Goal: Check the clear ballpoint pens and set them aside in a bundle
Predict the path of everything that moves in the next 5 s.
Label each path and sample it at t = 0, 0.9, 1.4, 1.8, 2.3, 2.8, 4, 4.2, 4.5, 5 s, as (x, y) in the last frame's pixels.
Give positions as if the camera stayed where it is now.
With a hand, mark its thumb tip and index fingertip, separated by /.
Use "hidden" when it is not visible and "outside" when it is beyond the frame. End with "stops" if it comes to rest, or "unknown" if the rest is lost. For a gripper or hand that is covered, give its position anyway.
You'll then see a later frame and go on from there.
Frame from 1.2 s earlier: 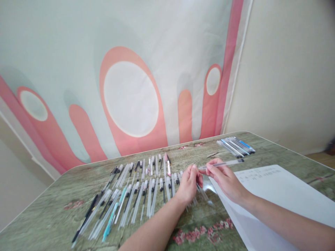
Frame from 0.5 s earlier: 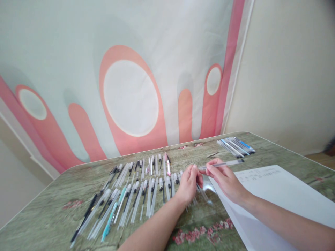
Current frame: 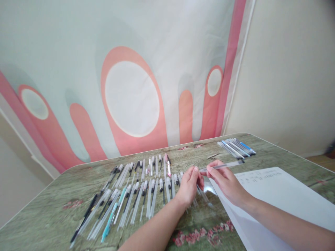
clear ballpoint pen: (222, 166) (213, 174) (210, 181) (207, 179) (210, 175) (212, 180) (216, 183) (213, 182) (210, 180) (202, 176)
left hand: (197, 168)/(201, 180) (181, 163)/(188, 168) (179, 163)/(186, 168) (181, 164)/(187, 168) (187, 165)/(187, 166) (200, 169)/(199, 170) (191, 165)/(192, 167) (195, 167)/(192, 164) (199, 170)/(191, 163) (194, 166)/(185, 160)
right hand: (209, 168)/(208, 171) (205, 171)/(201, 166) (200, 175)/(195, 175) (205, 175)/(198, 171) (207, 172)/(203, 169) (206, 175)/(203, 172) (207, 179)/(204, 177) (207, 180)/(203, 176) (206, 182)/(201, 175) (208, 184)/(201, 176)

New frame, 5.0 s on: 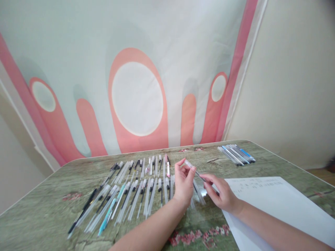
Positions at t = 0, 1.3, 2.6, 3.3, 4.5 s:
clear ballpoint pen: (202, 178) (195, 169) (225, 154) (225, 154) (227, 156)
left hand: (194, 168)/(186, 161) (186, 163)/(177, 157) (237, 224)/(230, 211) (235, 223)/(231, 210) (186, 165)/(188, 171)
right hand: (207, 186)/(201, 178) (205, 181)/(200, 174) (231, 161)/(232, 162) (233, 160)/(233, 160) (197, 186)/(200, 185)

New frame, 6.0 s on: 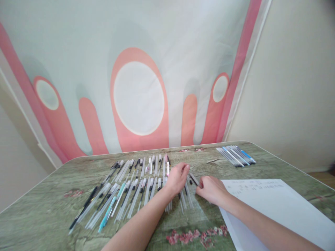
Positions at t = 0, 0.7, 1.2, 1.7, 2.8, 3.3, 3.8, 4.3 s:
clear ballpoint pen: (197, 185) (199, 179) (210, 165) (211, 165) (202, 170) (182, 172) (188, 168) (188, 169)
left hand: (188, 167)/(190, 169) (194, 169)/(193, 171) (196, 171)/(199, 171) (197, 175)/(202, 179) (196, 169)/(200, 184) (181, 165)/(185, 167) (188, 167)/(192, 168) (192, 169)/(192, 169)
right hand: (200, 187)/(203, 190) (196, 180)/(201, 185) (211, 163)/(208, 165) (211, 162)/(209, 164) (198, 172)/(196, 175) (190, 200)/(189, 193) (196, 180)/(202, 181) (200, 172)/(204, 174)

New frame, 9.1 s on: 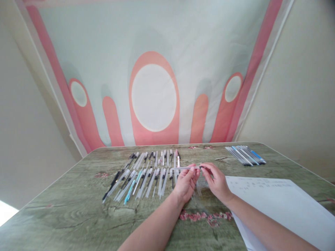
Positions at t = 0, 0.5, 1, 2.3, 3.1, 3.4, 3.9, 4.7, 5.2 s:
right hand: (205, 171)/(201, 166) (204, 171)/(201, 168) (203, 172)/(200, 167) (203, 172)/(200, 170) (202, 172)/(200, 170) (203, 171)/(203, 174) (203, 171)/(201, 174) (203, 169)/(203, 180) (202, 168)/(203, 179)

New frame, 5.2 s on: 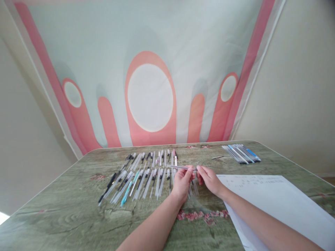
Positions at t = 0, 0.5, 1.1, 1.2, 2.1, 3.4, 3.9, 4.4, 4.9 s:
clear ballpoint pen: (183, 167) (183, 167) (183, 168) (183, 168) (183, 168) (200, 171) (219, 158) (227, 152) (237, 164)
left hand: (192, 170)/(192, 168) (192, 170)/(191, 167) (192, 169)/(192, 167) (192, 169)/(192, 167) (192, 169)/(192, 167) (200, 173)/(208, 176) (235, 215)/(237, 212) (243, 213)/(231, 190) (240, 209)/(226, 187)
right hand: (199, 168)/(199, 178) (199, 168)/(199, 178) (200, 168)/(199, 176) (199, 169)/(198, 174) (199, 170)/(200, 175) (200, 173)/(194, 167) (212, 156)/(214, 157) (217, 150)/(217, 150) (226, 164)/(229, 168)

